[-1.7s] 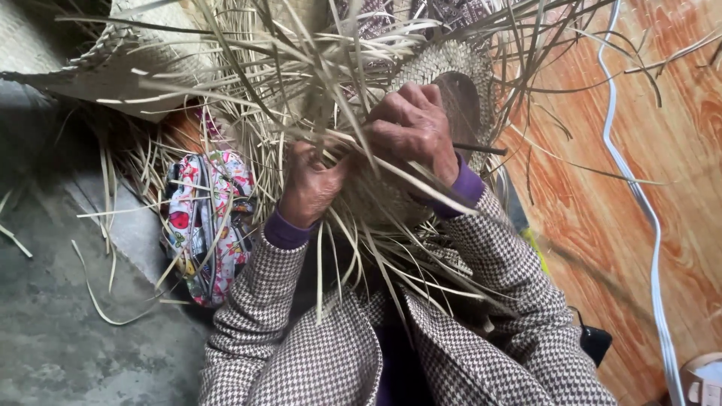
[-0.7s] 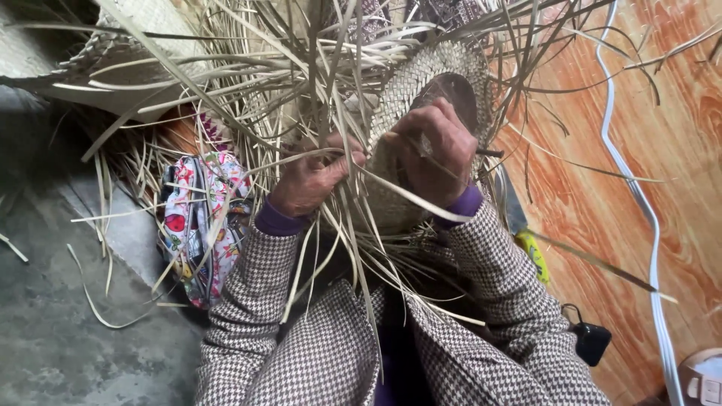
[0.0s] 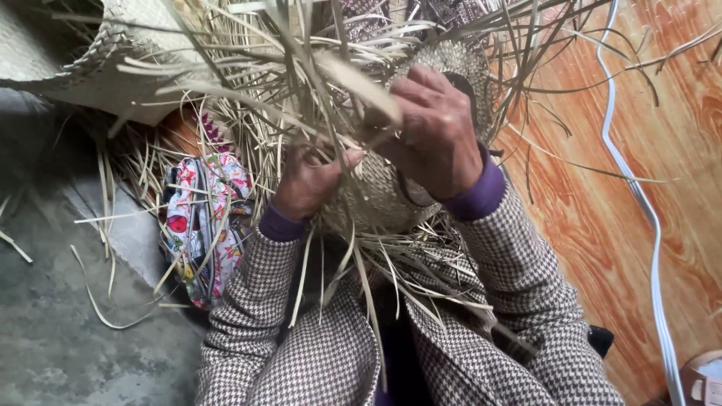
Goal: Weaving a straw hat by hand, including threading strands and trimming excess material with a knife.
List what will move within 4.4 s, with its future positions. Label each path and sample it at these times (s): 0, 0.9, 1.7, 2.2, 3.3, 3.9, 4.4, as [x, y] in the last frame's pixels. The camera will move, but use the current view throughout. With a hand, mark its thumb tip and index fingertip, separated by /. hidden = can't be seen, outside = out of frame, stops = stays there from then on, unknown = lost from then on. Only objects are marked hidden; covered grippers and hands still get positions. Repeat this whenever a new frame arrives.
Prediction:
left hand: [359, 160]/[342, 133] [370, 151]/[357, 148] [340, 153]/[334, 144] [359, 157]/[344, 132] [342, 157]/[328, 146] [362, 166]/[344, 153] [323, 187]/[331, 177]
right hand: [355, 123]/[372, 118] [385, 197]/[386, 197] [369, 240]/[359, 240] [353, 251]/[341, 243] [365, 140]/[373, 151] [344, 236]/[338, 233] [278, 246]/[270, 243]

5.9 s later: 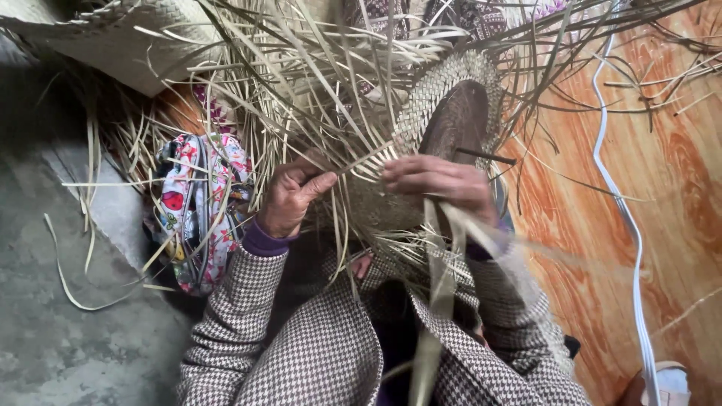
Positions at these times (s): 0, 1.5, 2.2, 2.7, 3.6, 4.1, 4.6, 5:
left hand: [331, 178]/[331, 181] [344, 172]/[347, 182] [351, 172]/[342, 144] [347, 171]/[355, 174] [348, 166]/[348, 176] [343, 166]/[344, 173] [350, 164]/[340, 164] [352, 165]/[355, 163]
right hand: [401, 202]/[387, 196] [353, 172]/[348, 171] [332, 167]/[338, 164] [348, 173]/[352, 180] [334, 156]/[349, 155] [329, 157]/[348, 152] [337, 156]/[360, 158] [335, 163]/[356, 161]

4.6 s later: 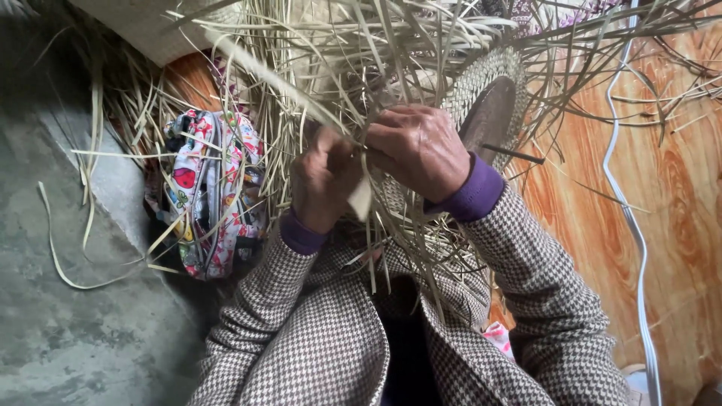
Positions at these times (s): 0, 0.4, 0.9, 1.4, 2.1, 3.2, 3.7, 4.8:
left hand: [367, 155]/[358, 154] [373, 156]/[375, 155] [374, 156]/[376, 170] [379, 151]/[371, 165] [372, 160]/[374, 163] [354, 145]/[358, 147] [379, 154]/[377, 150] [370, 150]/[369, 149]
right hand: [358, 146]/[380, 149] [357, 152]/[378, 153] [386, 178]/[384, 176] [365, 128]/[377, 133] [373, 145]/[382, 147] [373, 118]/[373, 116] [417, 172]/[420, 129] [374, 134]/[377, 118]

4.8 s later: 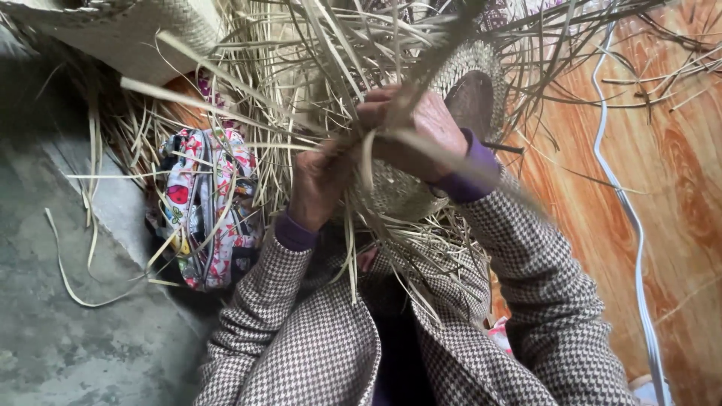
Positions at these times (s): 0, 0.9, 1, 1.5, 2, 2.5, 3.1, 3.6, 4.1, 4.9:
left hand: [352, 154]/[350, 153] [364, 152]/[362, 160] [367, 152]/[368, 161] [367, 147]/[366, 145] [363, 149]/[362, 154] [372, 150]/[372, 134] [369, 142]/[368, 144] [367, 137]/[369, 138] [366, 141]/[359, 143] [361, 140]/[357, 147]
right hand: [357, 138]/[358, 121] [372, 154]/[374, 160] [368, 135]/[373, 143] [365, 133]/[372, 132] [379, 166]/[379, 164] [359, 109]/[361, 111] [379, 164]/[389, 160] [365, 99]/[374, 102] [382, 130]/[390, 134] [391, 142]/[399, 140]

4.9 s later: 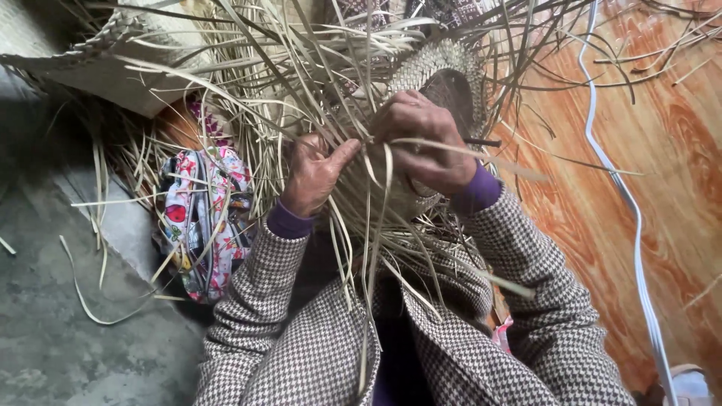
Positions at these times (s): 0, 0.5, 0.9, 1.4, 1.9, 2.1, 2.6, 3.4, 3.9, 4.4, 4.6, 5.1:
left hand: [351, 148]/[348, 155] [346, 142]/[339, 164] [355, 145]/[348, 126] [354, 142]/[347, 129] [359, 136]/[362, 124] [337, 133]/[345, 107] [361, 135]/[341, 114] [357, 146]/[339, 109] [367, 126]/[359, 122] [363, 130]/[352, 134] [361, 122]/[354, 121] [373, 144]/[358, 130]
right hand: [373, 147]/[381, 144] [356, 130]/[364, 138] [352, 114]/[362, 118] [367, 135]/[377, 147] [341, 108]/[353, 110] [354, 110]/[370, 112] [374, 140]/[380, 147] [360, 103]/[378, 109] [389, 152]/[393, 158] [346, 248]/[338, 239] [360, 247]/[351, 247] [382, 259]/[372, 260]

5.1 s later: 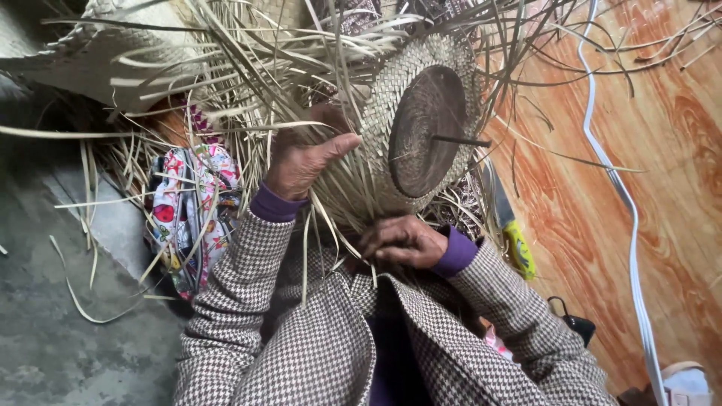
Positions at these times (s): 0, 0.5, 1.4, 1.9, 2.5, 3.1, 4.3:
left hand: [364, 139]/[349, 125] [364, 152]/[353, 137] [372, 136]/[359, 132] [373, 133]/[337, 136] [309, 126]/[314, 92] [332, 155]/[323, 147] [381, 189]/[387, 180]
right hand: [375, 256]/[365, 257] [439, 229]/[433, 228] [354, 210]/[359, 211] [372, 127]/[361, 119] [368, 141]/[370, 140] [528, 114]/[523, 111] [668, 131]/[652, 140]

